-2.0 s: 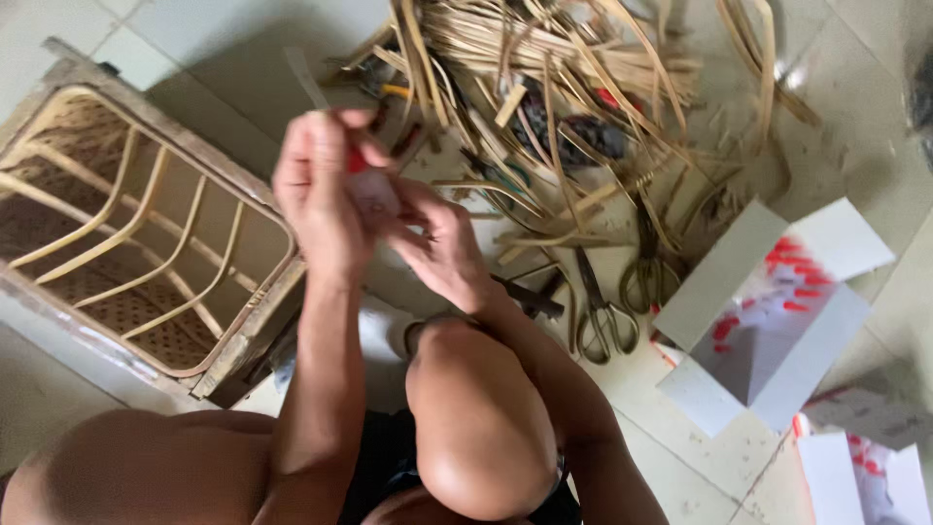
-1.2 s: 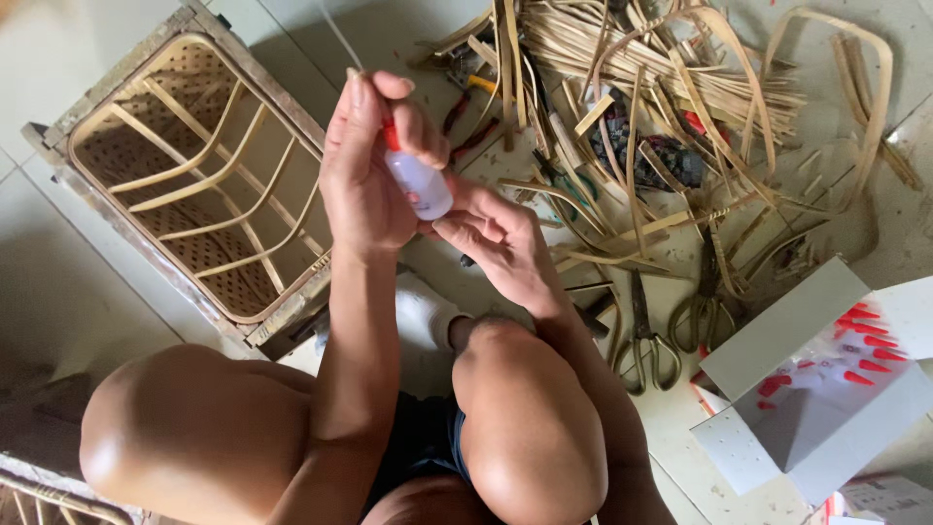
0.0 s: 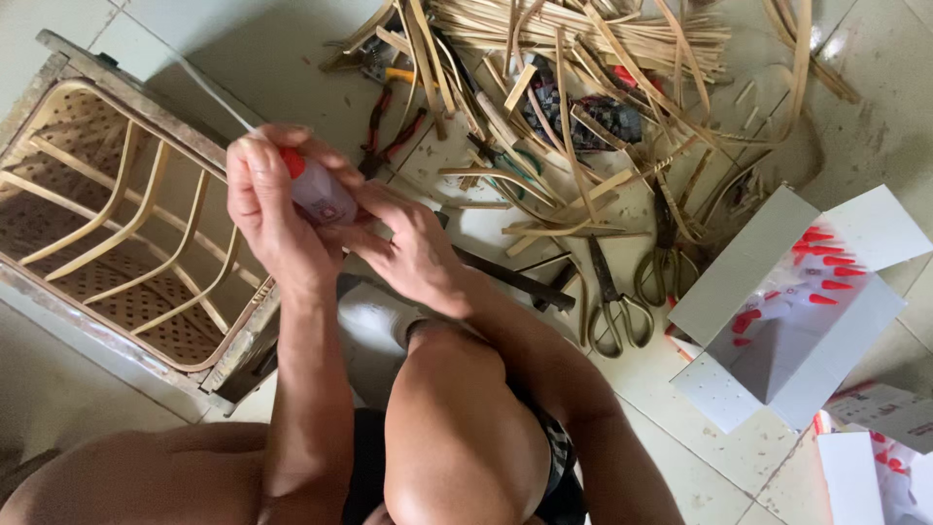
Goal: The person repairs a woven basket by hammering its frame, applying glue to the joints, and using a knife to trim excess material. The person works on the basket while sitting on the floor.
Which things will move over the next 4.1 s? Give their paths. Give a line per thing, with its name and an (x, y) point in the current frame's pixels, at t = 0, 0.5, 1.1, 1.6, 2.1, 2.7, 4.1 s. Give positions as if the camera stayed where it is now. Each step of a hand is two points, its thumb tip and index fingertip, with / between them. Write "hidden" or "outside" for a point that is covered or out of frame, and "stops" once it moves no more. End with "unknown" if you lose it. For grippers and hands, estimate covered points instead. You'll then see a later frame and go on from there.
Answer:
small glue bottle with red cap: (316, 190) (281, 179) (312, 181) (324, 206) (324, 218) (329, 218) (318, 210)
green-handled scissors: (506, 165) (506, 165) (511, 199) (315, 317) (224, 320) (286, 290) (384, 253)
left hand: (257, 153)/(297, 148) (207, 134)/(235, 106) (266, 126)/(278, 73) (290, 152)/(265, 79) (289, 161)/(265, 101) (291, 154)/(268, 96) (272, 158)/(252, 92)
right hand: (338, 238)/(343, 208) (501, 190)/(504, 188) (520, 201)/(533, 198) (406, 221)/(431, 194) (344, 206)/(382, 169) (366, 209)/(397, 189) (393, 195)/(404, 180)

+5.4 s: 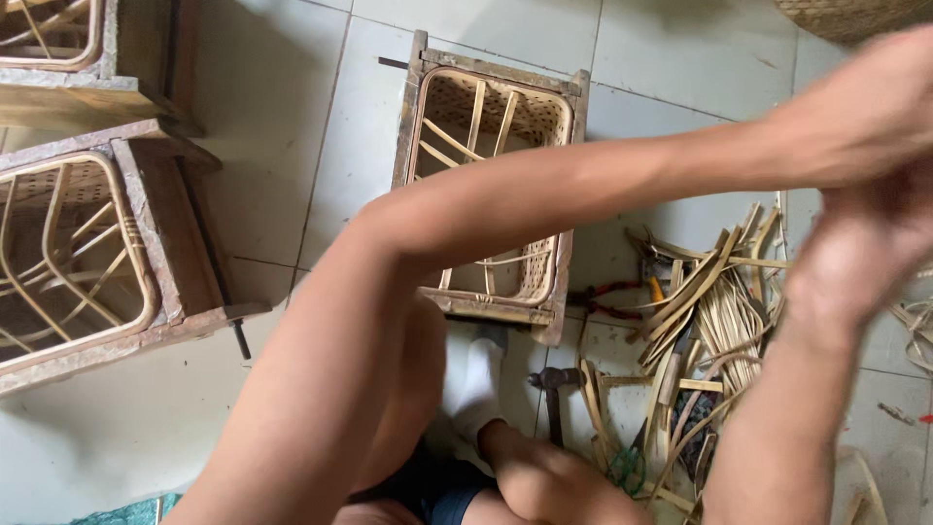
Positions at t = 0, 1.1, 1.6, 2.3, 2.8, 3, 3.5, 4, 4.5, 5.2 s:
small glue bottle with red cap: hidden (489, 66) (481, 62) (502, 63) (503, 68) (524, 68) (534, 74) (563, 82) (579, 89) (570, 153)
woven basket in wooden clamp frame: (488, 197) (467, 175) (462, 175) (464, 175) (465, 176) (468, 174) (469, 176) (473, 178) stops
right hand: (854, 146)/(866, 124) (485, 83)/(491, 54) (480, 81)/(483, 48) (500, 81)/(503, 50) (505, 86)/(507, 55) (521, 85)/(524, 54) (538, 89)/(538, 62) (559, 98)/(564, 67) (577, 104)/(582, 75) (571, 145)/(568, 161)

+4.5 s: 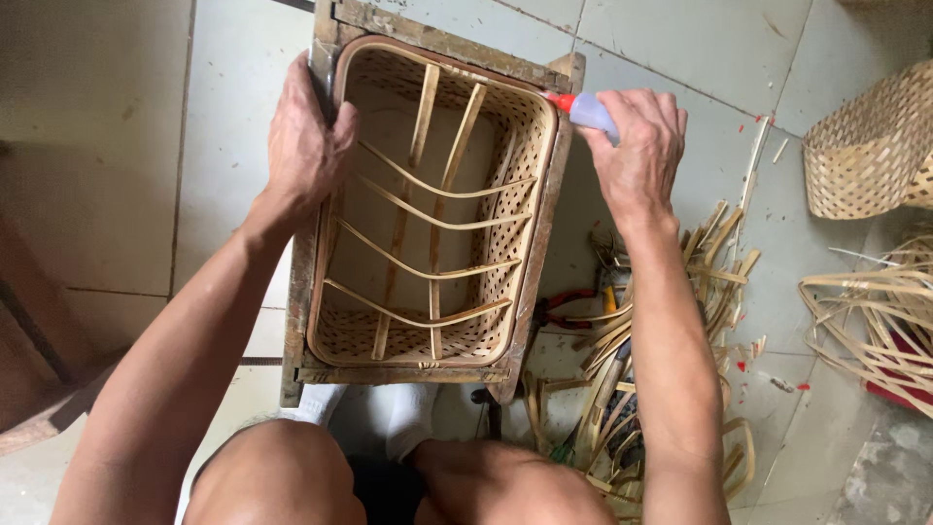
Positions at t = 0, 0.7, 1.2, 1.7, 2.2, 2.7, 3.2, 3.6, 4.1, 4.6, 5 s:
small glue bottle with red cap: (589, 112) (563, 197) (559, 223) (544, 239) (542, 271) (540, 320) (533, 331) (530, 342) (522, 379) (543, 383) (534, 368)
woven basket in wooden clamp frame: (430, 204) (434, 199) (432, 201) (434, 200) (435, 209) (436, 219) (432, 228) (430, 229) (430, 235) (442, 242) (438, 242)
left hand: (344, 106)/(304, 50) (338, 101)/(297, 33) (340, 96)/(308, 58) (342, 95)/(321, 84) unknown
right hand: (581, 131)/(598, 97) (568, 193)/(557, 201) (563, 218)/(551, 223) (547, 240)/(541, 253) (546, 271)/(537, 277) (543, 318)/(535, 320) (536, 334)/(530, 335) (531, 345)/(526, 348) (521, 380)/(516, 387) (532, 397)/(553, 371) (528, 380)/(546, 354)

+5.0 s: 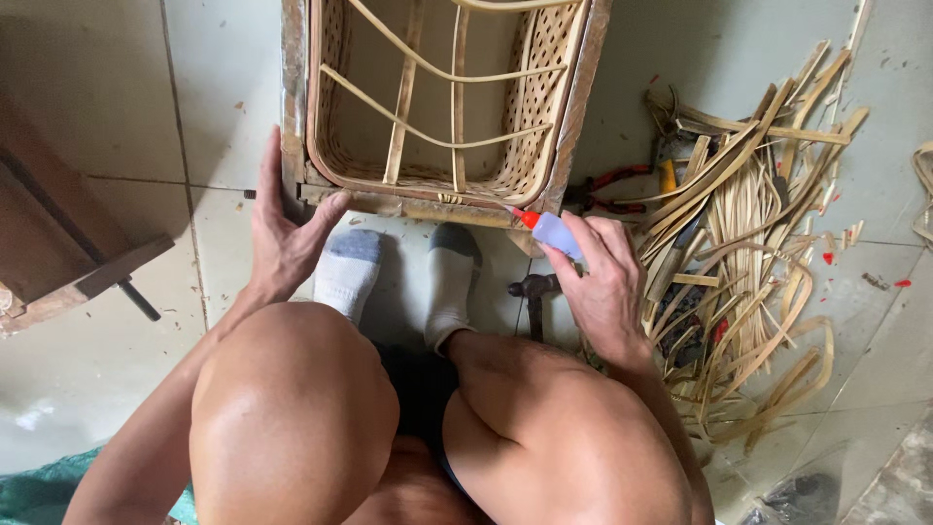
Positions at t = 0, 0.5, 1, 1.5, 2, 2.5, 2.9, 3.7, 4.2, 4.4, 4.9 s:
small glue bottle with red cap: (554, 233) (548, 234) (522, 230) (490, 224) (460, 219) (433, 223) (428, 223) (391, 102) (326, 86) (327, 80) (337, 29)
woven basket in wooden clamp frame: (442, 76) (442, 79) (445, 77) (453, 68) (453, 64) (457, 52) (467, 49) (456, 34) stops
left hand: (348, 198)/(276, 124) (349, 194)/(292, 125) (353, 198)/(294, 125) (353, 202)/(294, 131) (357, 208)/(296, 134) (359, 213)/(296, 138) (364, 217)/(301, 142) (339, 199)/(299, 145) stops
right hand: (547, 248)/(568, 215) (544, 247)/(561, 216) (518, 242)/(533, 211) (488, 241)/(499, 206) (460, 239)/(466, 203) (432, 242)/(436, 203) (424, 240)/(426, 204) (404, 103)/(379, 73) (343, 70)/(313, 55) (332, 59)/(313, 41) (342, 1)/outside

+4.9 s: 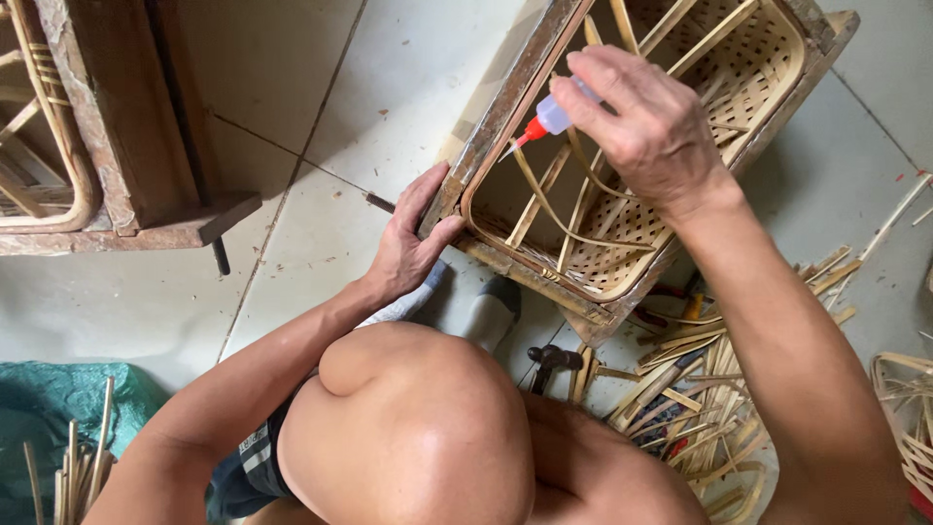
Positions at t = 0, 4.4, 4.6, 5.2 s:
small glue bottle with red cap: (558, 111) hidden outside outside
woven basket in wooden clamp frame: (630, 139) (636, 89) stops
left hand: (459, 224)/(443, 168) (463, 208)/(454, 144) stops

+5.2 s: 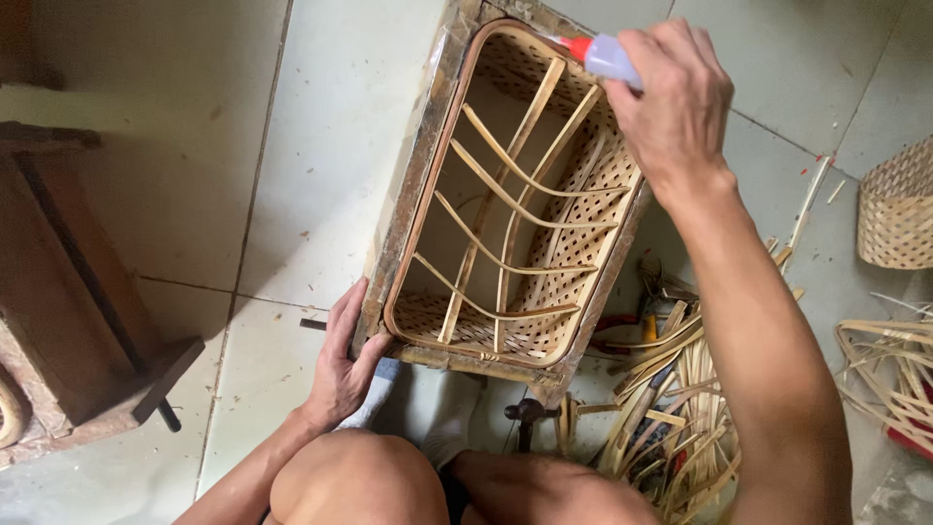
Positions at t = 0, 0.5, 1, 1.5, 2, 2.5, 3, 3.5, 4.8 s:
small glue bottle with red cap: (608, 60) (626, 79) (645, 94) (672, 120) (644, 247) (636, 240) (651, 205) (615, 289) (577, 385)
woven basket in wooden clamp frame: (513, 197) (512, 195) (517, 197) (521, 202) (512, 203) (509, 206) (513, 205) (513, 206) (499, 240)
right hand: (611, 71)/(621, 62) (627, 93)/(637, 73) (653, 108)/(663, 94) (676, 129)/(687, 114) (650, 248)/(631, 240) (647, 242)/(628, 249) (660, 201)/(643, 209) (621, 291)/(605, 295) (565, 397)/(571, 386)

